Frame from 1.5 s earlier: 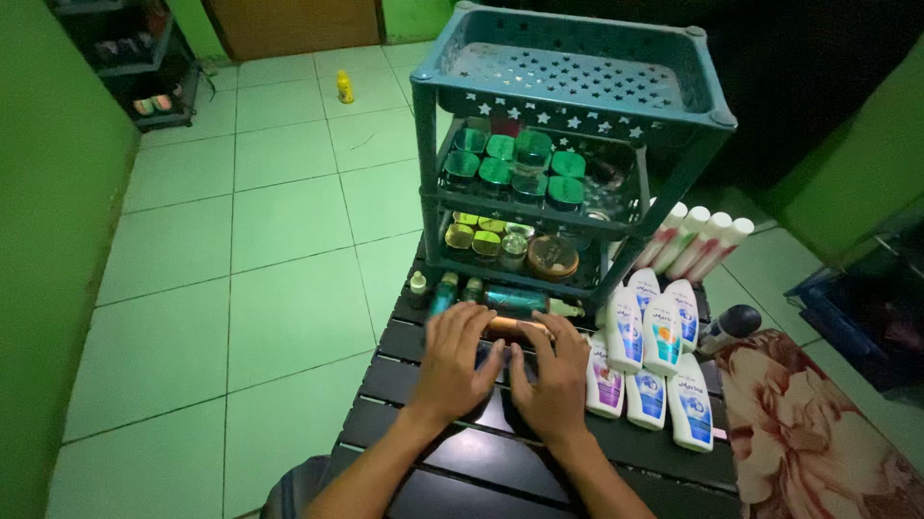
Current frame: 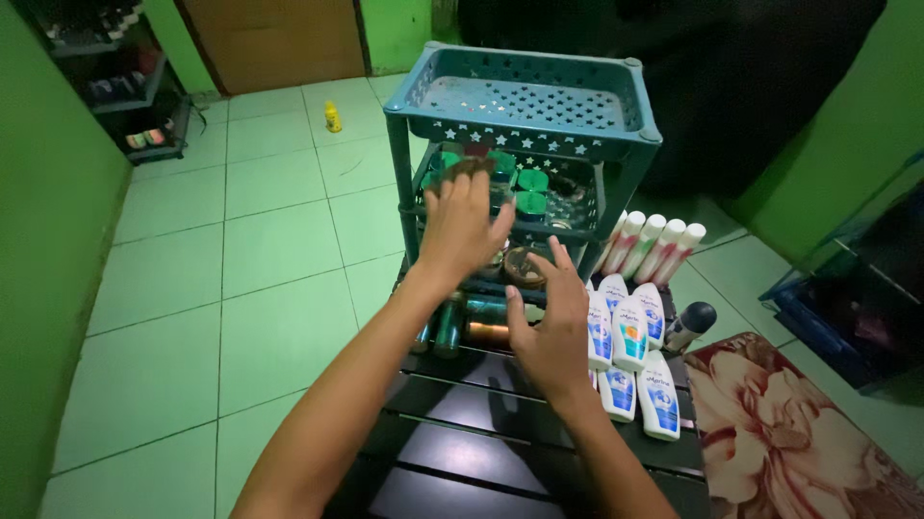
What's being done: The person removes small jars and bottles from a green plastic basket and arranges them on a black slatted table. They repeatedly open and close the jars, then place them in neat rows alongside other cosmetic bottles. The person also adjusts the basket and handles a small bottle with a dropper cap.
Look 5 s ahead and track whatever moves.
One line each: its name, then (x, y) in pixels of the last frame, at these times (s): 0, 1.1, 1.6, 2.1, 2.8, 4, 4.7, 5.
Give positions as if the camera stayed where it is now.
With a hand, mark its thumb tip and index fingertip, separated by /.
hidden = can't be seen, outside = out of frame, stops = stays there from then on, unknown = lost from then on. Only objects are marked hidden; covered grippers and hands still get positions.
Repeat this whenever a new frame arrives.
small square jar with green lid: hidden (508, 314) (493, 384) (490, 372) stops
small square jar with green lid: (530, 206) (530, 206) (530, 206) (530, 206) (530, 206) (534, 202) (504, 270) (499, 296)
left hand: (512, 206)/(486, 168) (504, 326)/(497, 302) (480, 367)/(482, 366) (484, 381)/(477, 359) (485, 342)/(470, 304) (492, 250)/(478, 212) (504, 295)/(481, 247) (501, 326)/(483, 275)
right hand: (512, 293)/(532, 257) (497, 348)/(522, 297) (482, 405)/(497, 363) (495, 396)/(513, 354) (506, 347)/(521, 316) (520, 215)/(550, 183) (519, 279)/(527, 264) (514, 306)/(521, 287)

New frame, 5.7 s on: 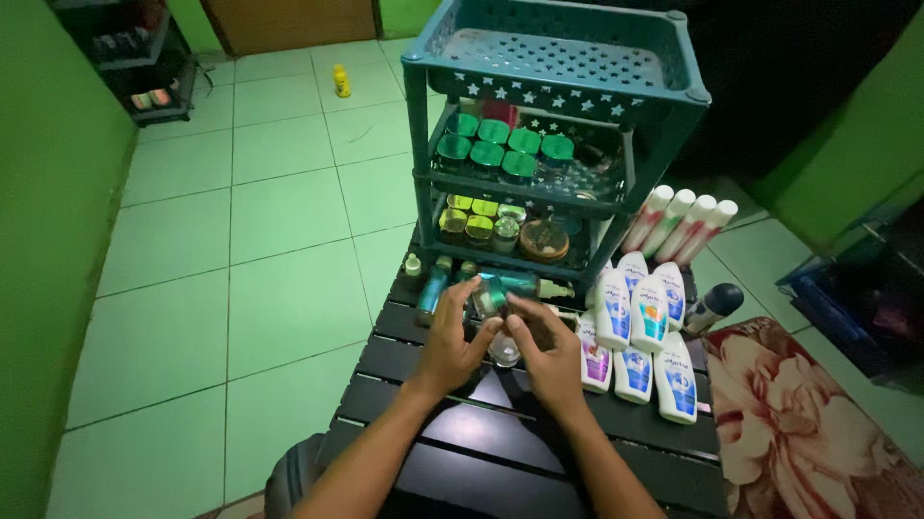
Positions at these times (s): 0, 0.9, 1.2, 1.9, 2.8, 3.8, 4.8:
small square jar with green lid: (504, 349) (504, 349) (504, 349) (499, 348) (484, 342) stops
small square jar with green lid: (489, 298) (474, 308) (474, 307) (434, 352) (423, 347) hidden hidden
left hand: (497, 323)/(476, 281) (498, 326)/(470, 284) (494, 322)/(471, 282) (452, 370)/(436, 332) (444, 351)/(427, 318) (496, 286)/(479, 242) (494, 269)/(472, 232)
right hand: (513, 323)/(510, 301) (499, 335)/(496, 322) (504, 335)/(502, 324) (507, 332)/(505, 324) (501, 340)/(497, 330) (547, 269)/(550, 252) (498, 244)/(516, 233)

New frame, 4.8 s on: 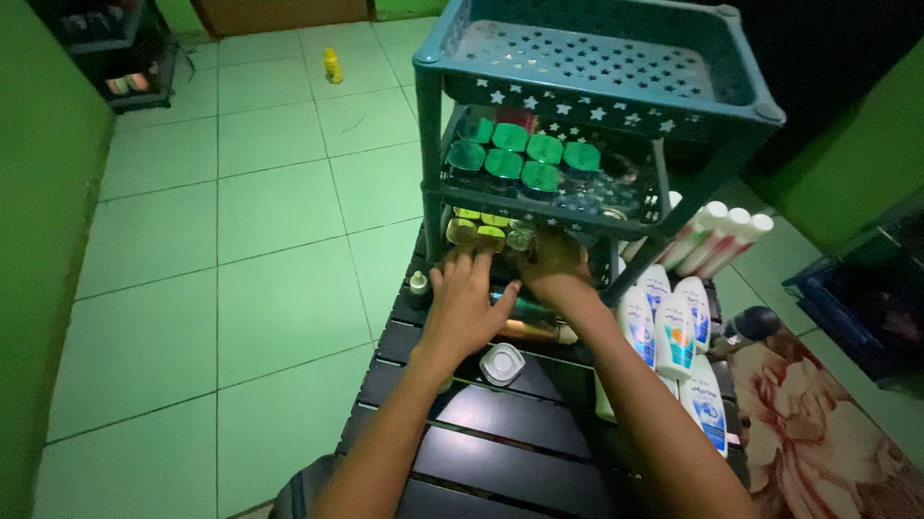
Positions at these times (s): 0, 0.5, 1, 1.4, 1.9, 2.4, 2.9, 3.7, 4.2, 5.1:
small bottle with silver cap: (521, 239) (535, 241) (555, 294) (546, 333) (509, 332) (498, 341) (486, 349) (564, 372) (607, 338) (565, 257)
left hand: (514, 289)/(489, 247) (510, 291)/(488, 255) (539, 318)/(534, 272) (543, 353)/(538, 308) (522, 345)/(512, 314) (510, 346)/(500, 314) (500, 347)/(492, 315) (548, 360)/(546, 339) (543, 360)/(543, 343) (525, 352)/(523, 337)
right hand: (514, 256)/(533, 243) (532, 261)/(542, 233) (553, 302)/(566, 276) (564, 333)/(559, 313) (558, 354)/(555, 337) (523, 393)/(534, 349) (508, 397)/(521, 351) (547, 378)/(561, 344) (589, 341)/(617, 303) (561, 276)/(573, 276)

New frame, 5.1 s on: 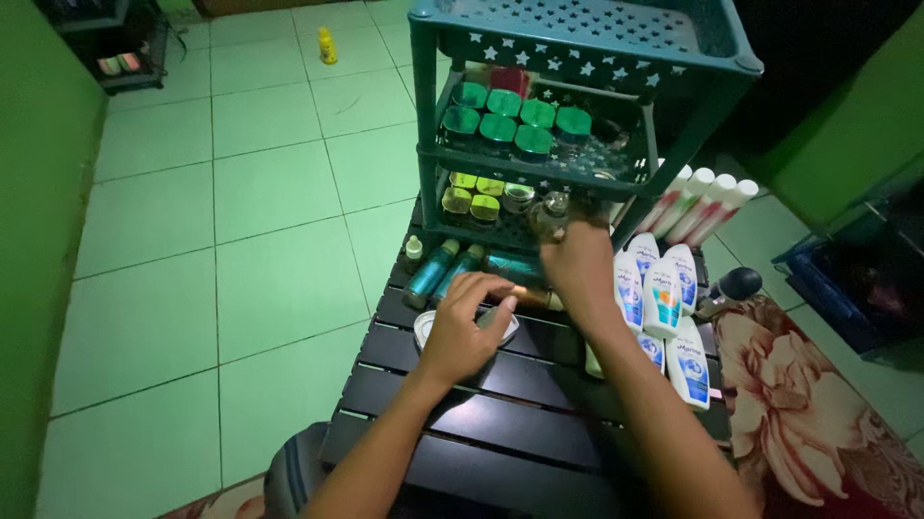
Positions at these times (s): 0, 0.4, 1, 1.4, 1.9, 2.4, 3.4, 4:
small square jar with gold lid: (485, 209) (485, 209) (490, 208) (495, 236) (489, 286) (462, 319) stops
left hand: (512, 301)/(511, 288) (484, 250)/(477, 238) (462, 257)/(457, 247) (470, 264)/(459, 234) (486, 315)/(481, 256) (472, 339)/(462, 288) (464, 344)/(469, 295) (462, 331)/(464, 291)
right hand: (549, 238)/(560, 238) (481, 214)/(496, 189) (485, 225)/(499, 190) (487, 256)/(508, 218) (496, 297)/(500, 272) (501, 309)/(500, 294) (506, 347)/(512, 305) (502, 335)/(512, 295)

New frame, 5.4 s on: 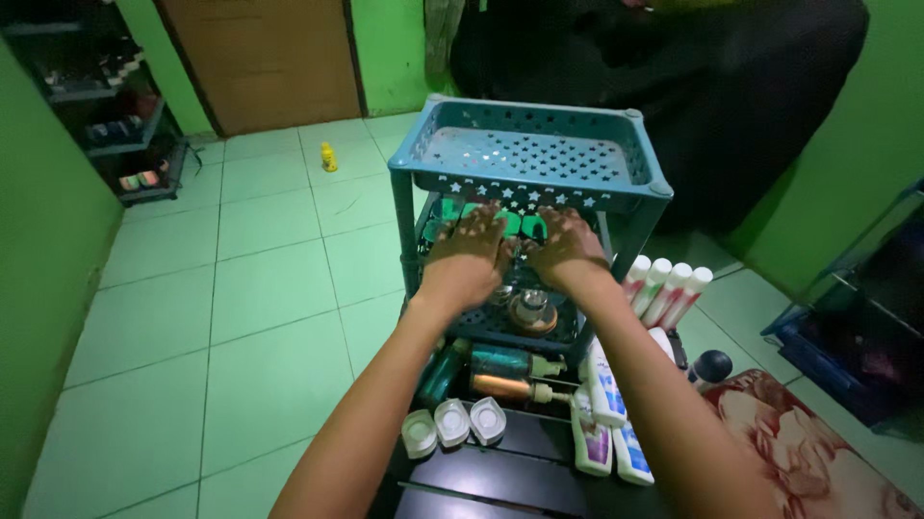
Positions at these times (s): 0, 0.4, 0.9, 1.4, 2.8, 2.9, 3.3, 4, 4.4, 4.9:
small square jar with green lid: (533, 226) (533, 226) (539, 223) (553, 303) (558, 439) stops
left hand: (505, 246)/(498, 215) (507, 247)/(499, 221) (502, 248)/(501, 215) (500, 355)/(514, 298) (531, 466)/(543, 422) (533, 468)/(543, 427) (535, 466)/(542, 435) (530, 445)/(529, 399) (499, 380)/(487, 333) (481, 309)/(471, 267)
right hand: (521, 242)/(545, 207) (519, 241)/(546, 220) (528, 244)/(558, 215) (561, 319)/(575, 290) (548, 467)/(573, 433) (548, 467)/(575, 437) (544, 468)/(569, 428) (541, 441)/(554, 403) (528, 374)/(538, 340) (510, 266)/(533, 258)

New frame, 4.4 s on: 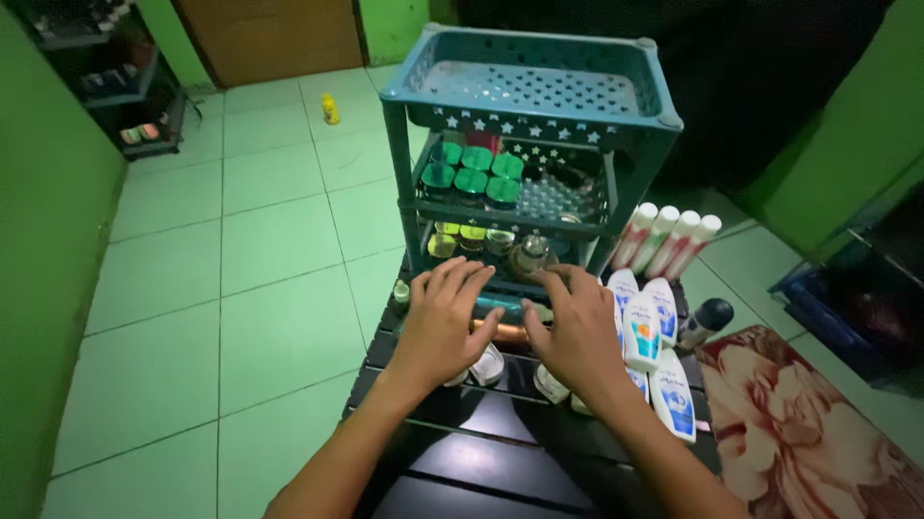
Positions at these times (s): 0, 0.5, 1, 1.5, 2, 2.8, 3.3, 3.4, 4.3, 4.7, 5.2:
small square jar with gold lid: (471, 238) (471, 238) (471, 238) (471, 238) (471, 238) (479, 257) (484, 271) (492, 281) (516, 370) (525, 379) (528, 373)
left hand: (498, 314)/(488, 269) (483, 245)/(472, 202) (483, 227)/(474, 185) (465, 245)/(447, 217) (456, 274)/(440, 241) (460, 282)/(442, 239) (471, 304)/(456, 253) (478, 320)/(468, 265) (512, 392)/(532, 352) (505, 397)/(540, 354) (509, 384)/(538, 352)
right hand: (528, 310)/(538, 276) (513, 204)/(536, 196) (482, 187)/(524, 162) (491, 213)/(515, 214) (482, 272)/(495, 267) (466, 237)/(481, 223) (473, 282)/(492, 254) (482, 293)/(503, 265) (551, 361)/(549, 347) (555, 381)/(559, 364) (555, 390)/(563, 366)

